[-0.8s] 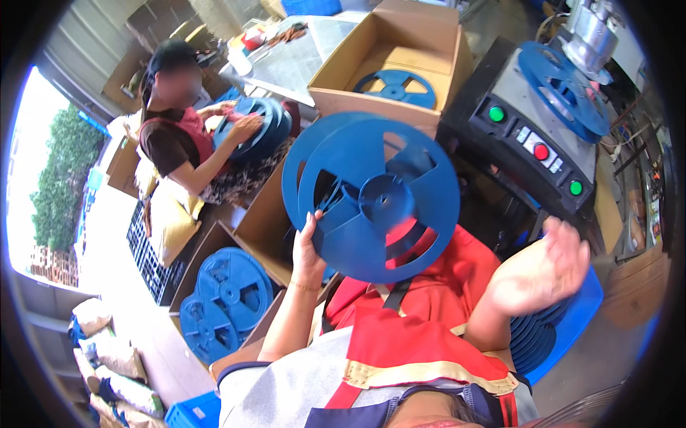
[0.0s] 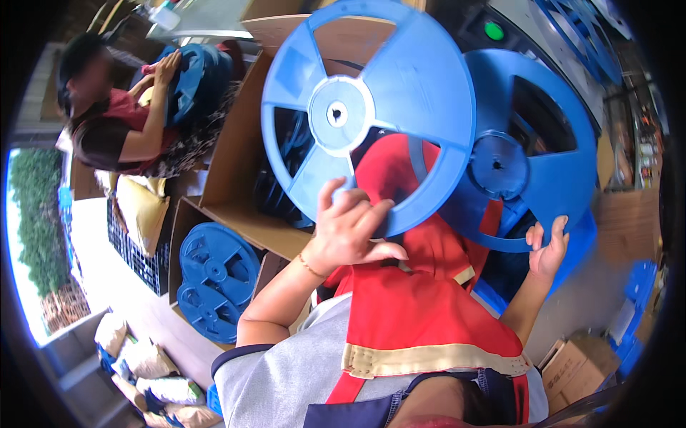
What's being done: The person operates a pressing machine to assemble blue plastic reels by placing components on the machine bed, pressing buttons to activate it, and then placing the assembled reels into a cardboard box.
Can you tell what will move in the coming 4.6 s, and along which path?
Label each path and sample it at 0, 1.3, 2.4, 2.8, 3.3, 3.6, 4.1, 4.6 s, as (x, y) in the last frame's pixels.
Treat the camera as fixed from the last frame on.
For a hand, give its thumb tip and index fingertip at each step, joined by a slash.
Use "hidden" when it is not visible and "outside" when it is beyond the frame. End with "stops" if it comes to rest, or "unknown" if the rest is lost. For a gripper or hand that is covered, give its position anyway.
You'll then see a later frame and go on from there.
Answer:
blue plastic reel half: (354, 116) (390, 173) (433, 131) (424, 128) (428, 130) (422, 123) (415, 130) (421, 133)
blue plastic reel half: (504, 158) (469, 203) (480, 149) (473, 145) (477, 140) (468, 137) (463, 142) (469, 147)
left hand: (401, 238)/(381, 203) (393, 199)/(417, 155) (472, 180)/(460, 103) (466, 174)/(458, 100) (466, 169)/(455, 99) (469, 162)/(456, 93) (461, 173)/(448, 102) (461, 183)/(447, 104)
right hand: (565, 214)/(545, 211) (486, 229)/(463, 186) (462, 183)/(475, 108) (459, 182)/(470, 107) (460, 175)/(473, 102) (458, 173)/(468, 103) (452, 176)/(461, 108) (443, 176)/(458, 110)

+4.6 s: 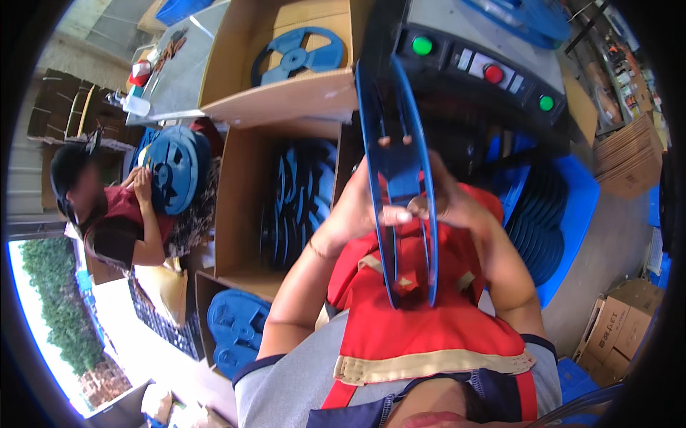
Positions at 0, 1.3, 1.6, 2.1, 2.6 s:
blue plastic reel half: (377, 180) (595, 149) (515, 20) (495, 6) (494, 2)
blue plastic reel half: (423, 180) (617, 147) (521, 11) outside outside
assembled blue plastic reel: (520, 17) (419, 63) (350, 233) (397, 192) (405, 163)
left hand: (417, 222)/(392, 146) (265, 26)/(248, 39) (295, 232)/(291, 218) (365, 166)/(359, 153) (410, 116)/(413, 86)
right hand: (403, 216)/(409, 144) (599, 174)/(624, 138) (520, 28)/outside (503, 8)/outside (522, 126)/(547, 105)

